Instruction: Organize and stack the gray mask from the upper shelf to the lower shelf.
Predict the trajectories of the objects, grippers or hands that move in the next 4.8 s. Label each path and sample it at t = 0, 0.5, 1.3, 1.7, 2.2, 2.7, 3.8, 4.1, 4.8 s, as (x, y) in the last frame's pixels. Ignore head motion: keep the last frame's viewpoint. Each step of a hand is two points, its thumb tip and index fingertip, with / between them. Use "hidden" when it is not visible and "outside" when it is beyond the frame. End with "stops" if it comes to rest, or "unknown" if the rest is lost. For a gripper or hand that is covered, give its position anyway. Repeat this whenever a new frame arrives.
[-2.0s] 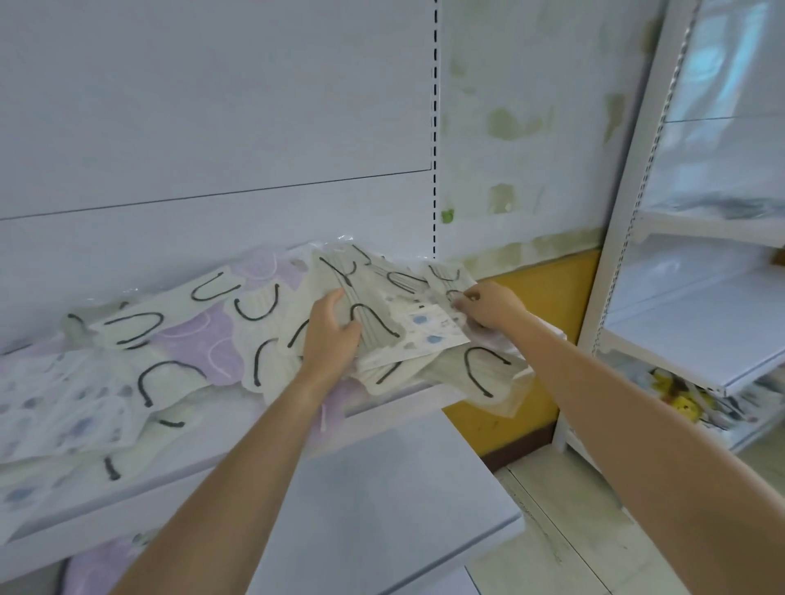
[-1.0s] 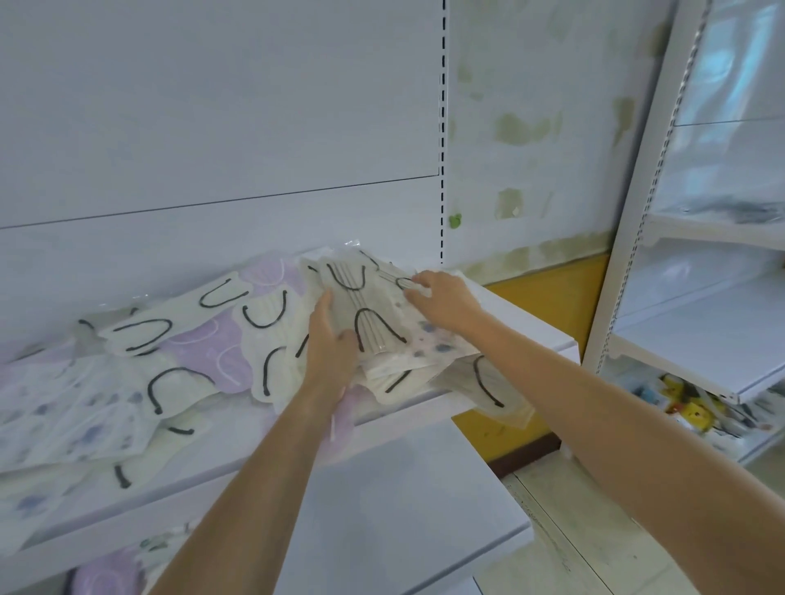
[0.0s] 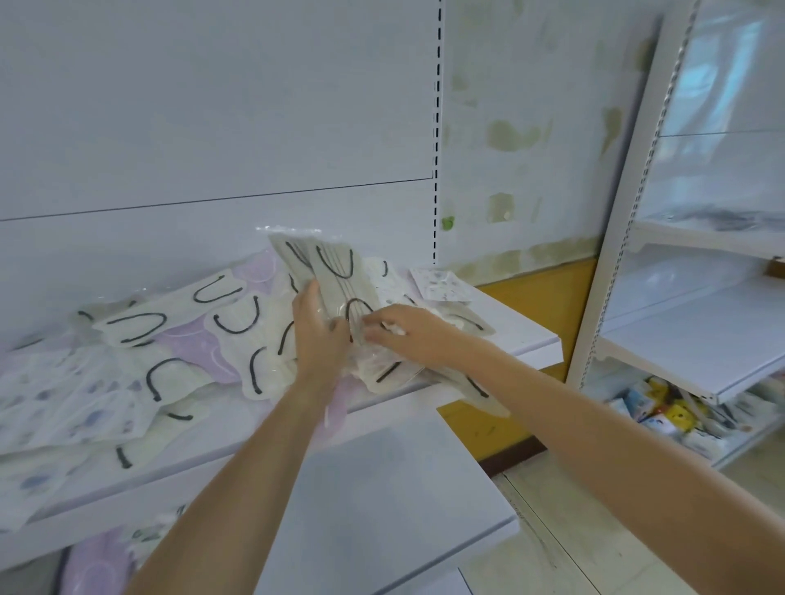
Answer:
stack of gray masks: (334, 280) (382, 284) (366, 291) (347, 285) (364, 308) (370, 315) (299, 305) (138, 348) outside
gray mask: (466, 383) (469, 375) (466, 348) (533, 217) hidden hidden hidden hidden hidden
left hand: (340, 319)/(319, 280) (368, 320)/(371, 288) (355, 338)/(358, 301) (350, 328)/(345, 292) (348, 335)/(332, 274) (349, 339)/(352, 288) (284, 335)/(264, 288) (115, 397)/(79, 329) outside
right hand: (361, 329)/(361, 326) (451, 359)/(459, 331) (473, 310)/(476, 309) (572, 207)/(590, 201) (451, 325)/(456, 307) (492, 346)/(492, 363) (310, 337)/(345, 289) (172, 390)/(213, 303) outside

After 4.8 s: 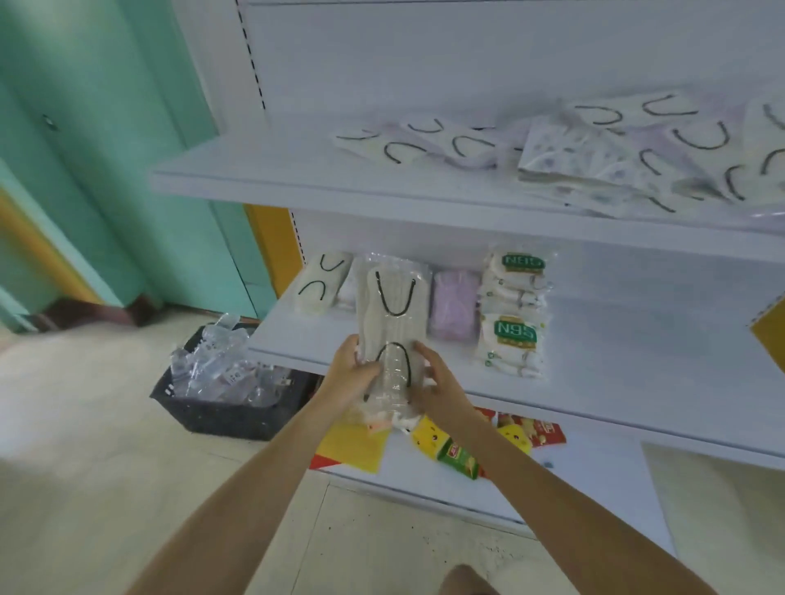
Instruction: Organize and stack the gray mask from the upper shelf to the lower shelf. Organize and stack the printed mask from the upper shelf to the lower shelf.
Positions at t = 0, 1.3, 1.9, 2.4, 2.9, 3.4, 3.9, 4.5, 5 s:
stack of gray masks: (392, 329) (407, 283) (406, 294) stops
stack of printed masks: (570, 153) (570, 153) (570, 153) (570, 153) (538, 146) (517, 124) (480, 108) (446, 105) (429, 71)
printed mask: hidden hidden hidden hidden (570, 200) (570, 200) (570, 200) (570, 200) (516, 204)
left hand: (378, 367)/(375, 347) (393, 301)/(389, 289) (380, 272)/(378, 262) (477, 164)/(481, 145) (541, 158)/(524, 127) (504, 94)/(510, 105) (457, 114)/(462, 86) (424, 119)/(423, 92) (407, 92)/(408, 61)
right hand: (412, 392)/(407, 348) (417, 307)/(422, 291) (424, 296)/(419, 267) (535, 192)/(549, 169) (575, 175)/(595, 167) (591, 86)/(572, 103) (521, 203)/(518, 186) (512, 176)/(520, 147) (476, 182)/(470, 169)

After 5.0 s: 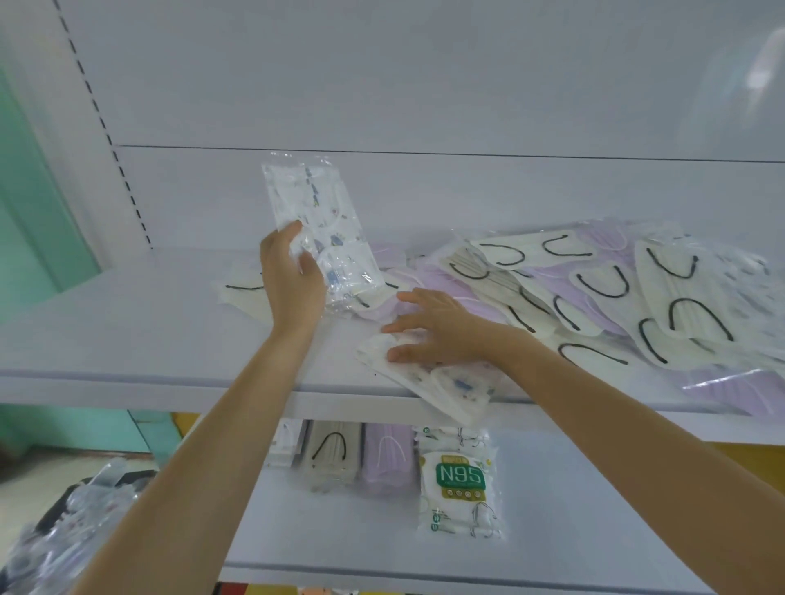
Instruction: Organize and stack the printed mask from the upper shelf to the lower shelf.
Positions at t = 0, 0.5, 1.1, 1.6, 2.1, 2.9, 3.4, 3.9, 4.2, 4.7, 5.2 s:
stack of printed masks: (321, 231) (335, 273) (233, 261) (262, 247) (248, 237) (259, 189) (150, 236) (93, 490) (190, 474) (275, 424) (264, 422)
printed mask: (435, 378) (352, 290) hidden hidden hidden hidden hidden hidden hidden hidden hidden
stack of white masks: (245, 294) (245, 294) (277, 327) (210, 343) stops
left hand: (297, 254)/(296, 221) (313, 284)/(311, 255) (209, 278)/(201, 245) (232, 268)/(232, 232) (217, 264)/(227, 235) (215, 206)/(206, 165) (97, 262)/(95, 221) (50, 537)/(53, 482) (147, 501)/(148, 462) (244, 436)/(255, 419) (242, 434)/(241, 420)
right hand: (386, 352)/(381, 328) (341, 230)/(357, 227) (311, 309)/(320, 316) (333, 295)/(340, 312) (345, 251)/(335, 248) (273, 181)/(314, 165) (228, 330)/(256, 268) (96, 524)/(126, 445) (203, 521)/(207, 481) (283, 439)/(286, 424) (265, 446)/(276, 419)

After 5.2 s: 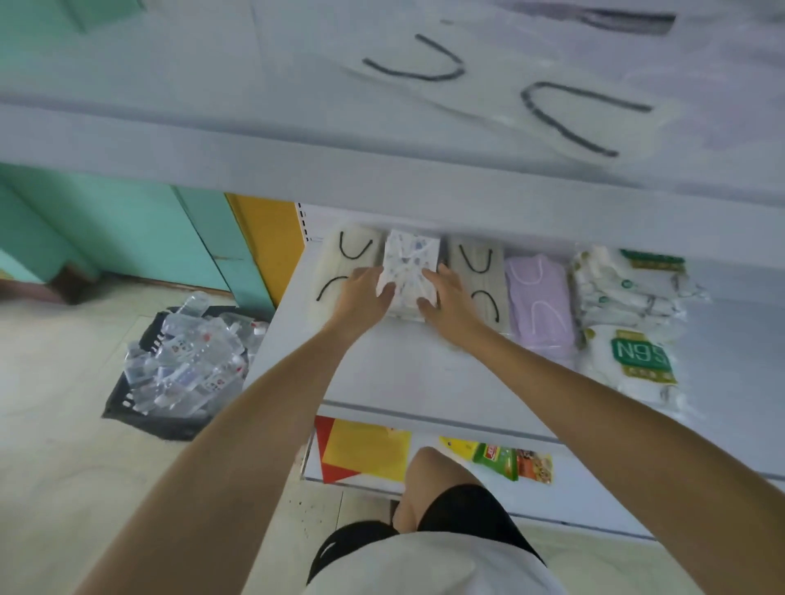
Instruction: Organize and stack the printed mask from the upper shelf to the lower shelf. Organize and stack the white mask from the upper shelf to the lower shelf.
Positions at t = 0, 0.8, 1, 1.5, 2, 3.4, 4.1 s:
stack of printed masks: (408, 270) (410, 286) stops
stack of white masks: (509, 92) (509, 92) (480, 80) (443, 16) outside outside outside
left hand: (390, 281)/(378, 266) (382, 30)/outside (436, 75)/(418, 84) (433, 33)/outside outside outside outside
right hand: (420, 299)/(426, 268) (479, 140)/(507, 38) (494, 209)/(513, 124) (534, 116)/(514, 27) outside outside outside

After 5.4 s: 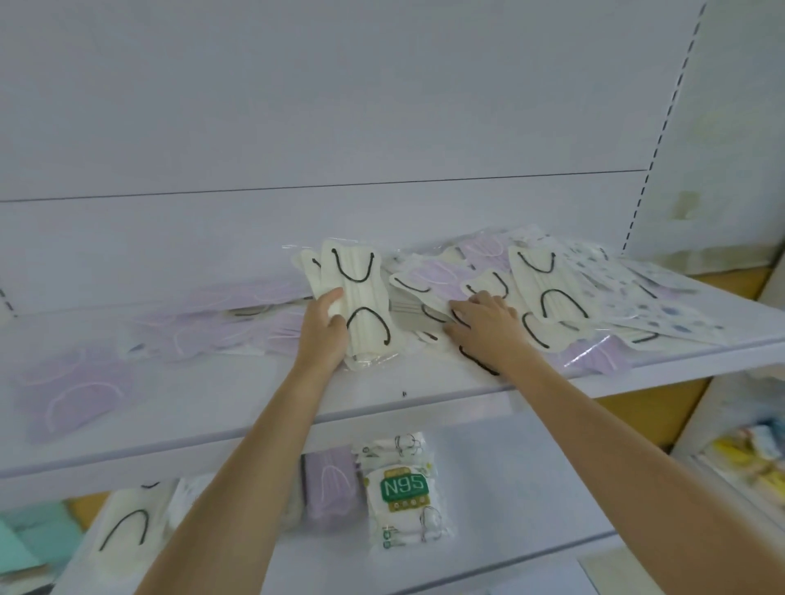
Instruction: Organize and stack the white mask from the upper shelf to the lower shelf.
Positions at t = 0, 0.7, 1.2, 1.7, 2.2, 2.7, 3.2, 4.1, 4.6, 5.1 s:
stack of white masks: (357, 301) (357, 295) (442, 287) (437, 304) (420, 296) (380, 287) (324, 299) (256, 372) outside (121, 525)
white mask: hidden hidden (495, 356) (495, 356) (495, 356) (490, 358) (481, 303) hidden hidden hidden
left hand: (334, 320)/(342, 287) (366, 306)/(361, 286) (433, 299)/(428, 264) (435, 315)/(420, 283) (422, 301)/(410, 278) (381, 313)/(342, 260) (315, 322)/(313, 290) (255, 416)/(220, 357) outside (97, 553)/(78, 521)
right hand: (448, 320)/(453, 310) (374, 320)/(364, 329) (542, 317)/(544, 321) (468, 311)/(465, 304) (517, 283)/(514, 309) (471, 371)/(482, 349) (551, 260)/(546, 287) (303, 383)/(298, 313) outside (130, 541)/(160, 496)

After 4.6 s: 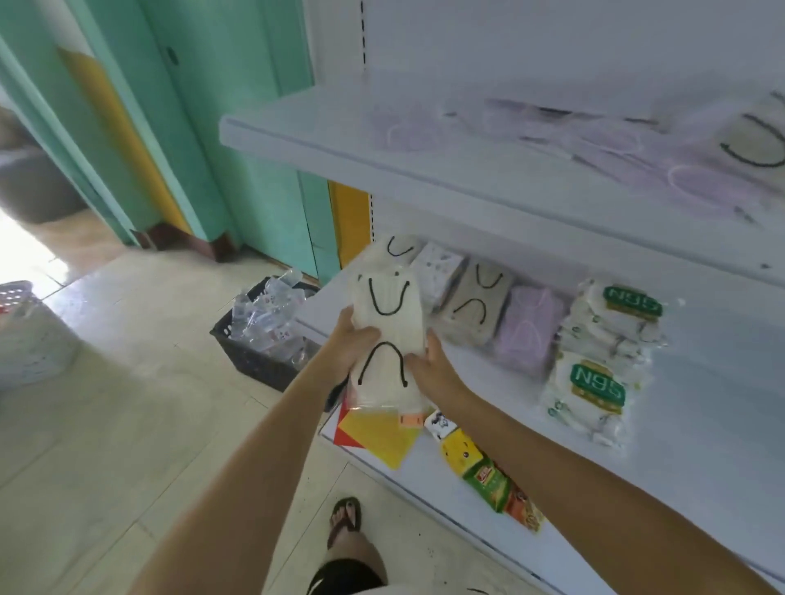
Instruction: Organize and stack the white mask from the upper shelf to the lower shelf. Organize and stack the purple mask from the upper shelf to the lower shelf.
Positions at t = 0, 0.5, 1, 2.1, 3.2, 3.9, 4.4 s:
stack of white masks: (388, 337) (378, 264) (383, 255) (369, 254) stops
purple mask: (407, 126) (407, 126) (407, 126) (407, 126) (436, 113) (468, 41) (490, 77)
purple mask: hidden hidden hidden hidden (555, 109) (563, 125) (556, 79)
left hand: (379, 337)/(365, 314) (362, 272)/(356, 247) (362, 260)/(372, 246) (336, 282)/(339, 261) (433, 104)/(420, 113) (465, 44)/(471, 5) (492, 47)/(491, 42)
right hand: (405, 356)/(406, 326) (382, 276)/(405, 260) (355, 283)/(385, 259) (351, 317)/(369, 286) (577, 151)/(575, 162) (569, 148)/(615, 103) (584, 61)/(609, 37)

